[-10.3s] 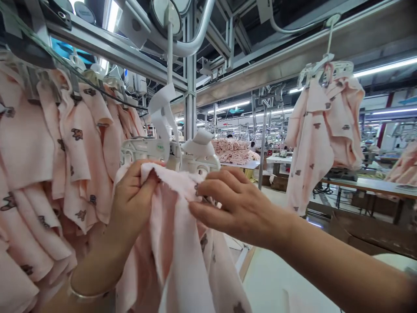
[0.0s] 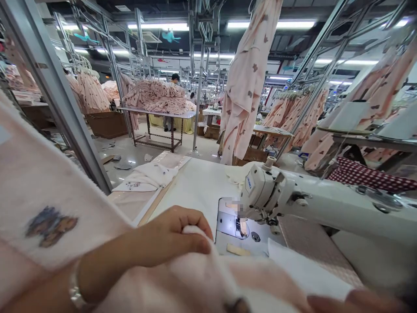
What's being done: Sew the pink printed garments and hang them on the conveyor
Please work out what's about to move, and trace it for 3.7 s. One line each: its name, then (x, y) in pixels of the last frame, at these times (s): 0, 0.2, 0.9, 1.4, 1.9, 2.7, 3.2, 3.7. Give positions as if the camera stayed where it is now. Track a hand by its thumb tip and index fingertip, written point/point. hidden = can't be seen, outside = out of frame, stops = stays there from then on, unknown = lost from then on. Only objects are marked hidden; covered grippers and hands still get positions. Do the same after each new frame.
pink printed garment: (189, 283) (175, 259) (190, 244) (200, 234) (204, 252) (206, 253) (199, 242) (207, 245)
left hand: (207, 236)/(204, 238) (213, 216)/(211, 220) (244, 279)/(238, 239) (248, 262)/(245, 236) (246, 273)/(256, 274) (267, 297)/(256, 282) (245, 270)/(250, 264) (236, 244)/(235, 237)

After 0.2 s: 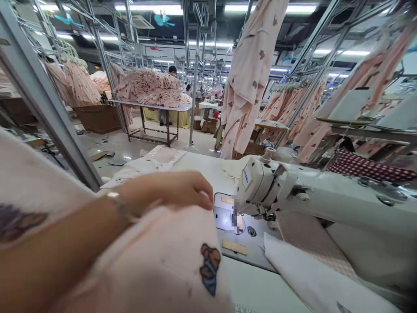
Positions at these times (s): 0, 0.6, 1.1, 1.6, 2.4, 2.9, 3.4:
pink printed garment: (166, 261) (185, 242) (195, 231) (199, 250) (201, 252) (194, 239) (202, 242)
left hand: (208, 213)/(205, 217) (240, 276)/(234, 234) (244, 259)/(242, 231) (242, 270)/(252, 271) (264, 296)/(253, 280) (241, 266)/(246, 260) (233, 240)/(232, 232)

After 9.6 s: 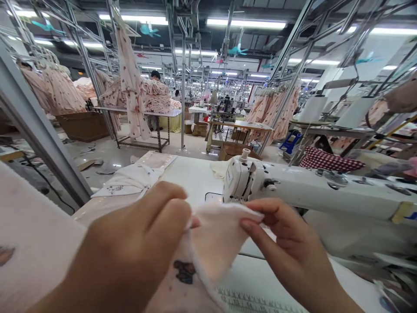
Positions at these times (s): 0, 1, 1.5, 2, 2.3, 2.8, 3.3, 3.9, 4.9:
pink printed garment: (199, 252) (181, 251) (194, 263) (191, 263) (189, 263) (188, 263) (186, 273) (184, 220) (194, 228)
right hand: (243, 224)/(240, 209) (224, 265)/(218, 261) (240, 276)/(239, 282) (220, 297)/(208, 288) (225, 281)/(215, 283) (229, 280)/(221, 278) (230, 279)/(220, 276) (234, 254)/(225, 255) (232, 229)/(224, 223)

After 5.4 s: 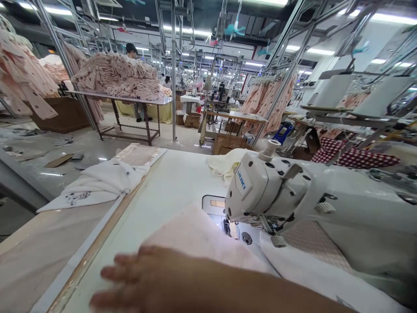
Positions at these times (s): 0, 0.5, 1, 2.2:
pink printed garment: (189, 243) (155, 250) (153, 248) (153, 233)
left hand: (220, 284)/(226, 261) (138, 307)/(153, 265) (209, 273)/(213, 274) (230, 271)/(234, 248)
right hand: (124, 296)/(113, 262) (242, 291)/(231, 276) outside/(232, 269) unknown

